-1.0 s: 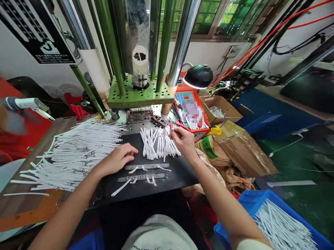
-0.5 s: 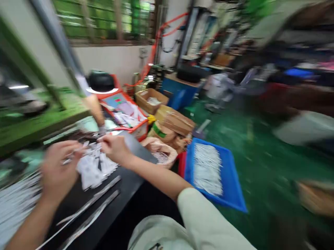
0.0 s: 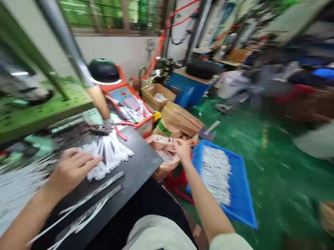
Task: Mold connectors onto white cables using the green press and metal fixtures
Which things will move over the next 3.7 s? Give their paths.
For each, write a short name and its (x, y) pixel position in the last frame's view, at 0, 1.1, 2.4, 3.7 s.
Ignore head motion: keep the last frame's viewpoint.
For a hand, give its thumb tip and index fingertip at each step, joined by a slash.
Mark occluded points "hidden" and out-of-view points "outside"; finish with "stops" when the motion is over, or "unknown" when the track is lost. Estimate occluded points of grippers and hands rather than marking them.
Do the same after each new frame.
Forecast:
small bunch of white molded cables: (106, 153) (98, 156) (98, 142) hidden
left hand: (95, 162)/(102, 160) (79, 170)/(72, 183) outside/(166, 244) (60, 212)/(67, 201)
right hand: (172, 140)/(168, 141) (119, 144)/(124, 145) (104, 151)/(102, 146) (174, 165)/(171, 162)

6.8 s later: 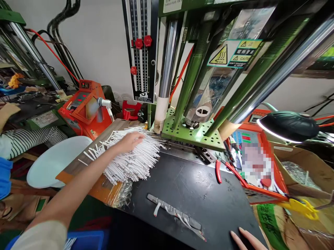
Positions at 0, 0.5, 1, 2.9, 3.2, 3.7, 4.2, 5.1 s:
left hand: (143, 142)/(145, 141) (146, 134)/(145, 133) (148, 143)/(146, 141) outside outside outside outside outside

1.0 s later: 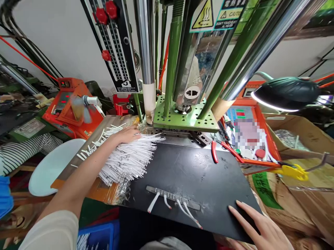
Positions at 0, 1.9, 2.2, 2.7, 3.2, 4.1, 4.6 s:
left hand: (141, 136)/(141, 134) outside outside outside outside outside outside

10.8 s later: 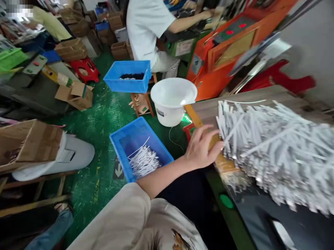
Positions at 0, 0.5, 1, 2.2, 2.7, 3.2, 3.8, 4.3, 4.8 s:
single white cable: (138, 148) (140, 154) (141, 160) hidden hidden hidden hidden hidden hidden
left hand: (222, 139)/(217, 127) (141, 143)/(139, 141) (144, 145)/(142, 143) unknown

